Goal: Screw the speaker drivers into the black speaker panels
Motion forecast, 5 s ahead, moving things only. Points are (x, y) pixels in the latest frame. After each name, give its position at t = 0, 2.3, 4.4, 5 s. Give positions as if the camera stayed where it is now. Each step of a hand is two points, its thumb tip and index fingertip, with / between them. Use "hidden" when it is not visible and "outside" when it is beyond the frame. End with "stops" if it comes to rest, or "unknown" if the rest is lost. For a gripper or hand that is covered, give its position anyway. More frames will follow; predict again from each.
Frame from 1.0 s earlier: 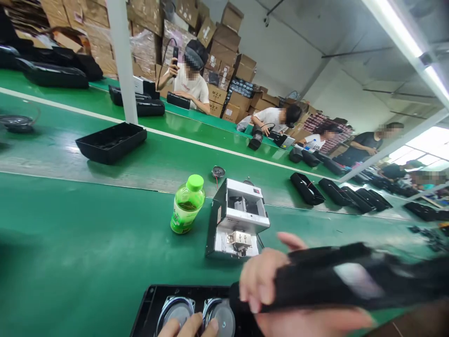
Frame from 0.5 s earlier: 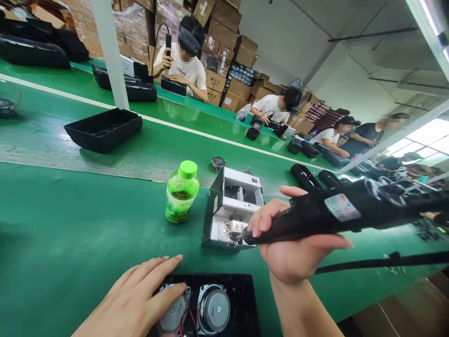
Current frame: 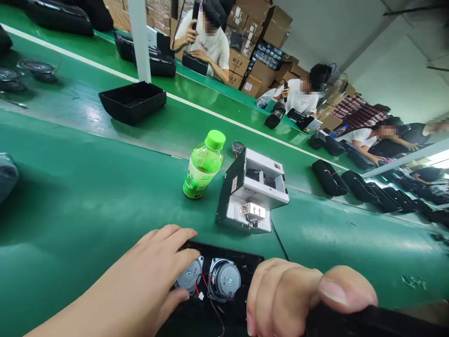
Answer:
black electric screwdriver: (365, 324) (391, 183) (269, 254) (413, 204)
left hand: (167, 279)/(196, 264) (157, 275)/(180, 256) (168, 289)/(192, 269) (162, 278)/(186, 256)
right hand: (330, 308)/(300, 316) (432, 204)/(318, 170) (267, 303)/(220, 228) (445, 242)/(313, 179)

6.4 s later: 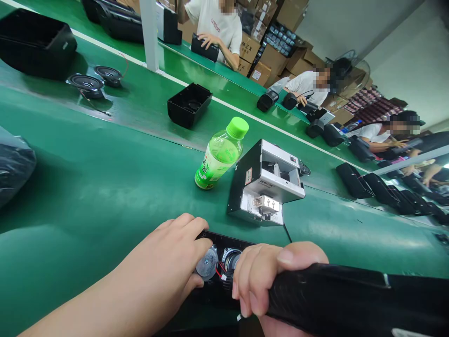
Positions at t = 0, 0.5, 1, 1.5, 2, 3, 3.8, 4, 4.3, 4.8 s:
black electric screwdriver: (337, 301) outside outside outside (359, 219) (284, 239) outside outside (426, 203) hidden
black speaker panel with drivers: (216, 271) (215, 275) (219, 269) (223, 265) (220, 269) (214, 273) (225, 264) (224, 264) (224, 265) (217, 268)
left hand: (188, 280)/(205, 265) (189, 278)/(203, 263) (180, 273)/(202, 258) (192, 263)/(198, 204) (192, 293)/(191, 216) (192, 309)/(192, 218) (190, 259)/(193, 211) (196, 259)/(197, 207) (196, 271)/(198, 211) (195, 308)/(192, 216)
right hand: (307, 281)/(284, 273) (269, 333)/(263, 326) (426, 299)/(346, 237) outside/(350, 170) unknown

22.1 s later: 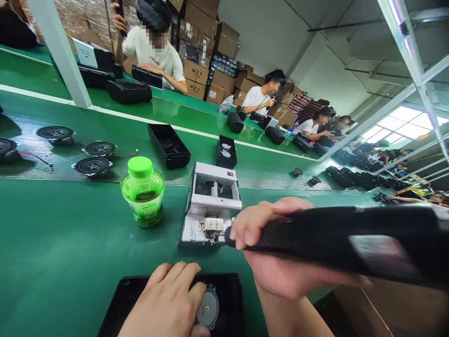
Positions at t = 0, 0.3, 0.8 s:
black electric screwdriver: (337, 239) (292, 208) (333, 325)
black speaker panel with drivers: (175, 307) (180, 304) (169, 319)
left hand: (192, 325)/(200, 294) (205, 318)/(201, 292) (187, 320)/(201, 297)
right hand: (414, 306)/(283, 215) (320, 241)/(241, 190) (305, 299)/outside

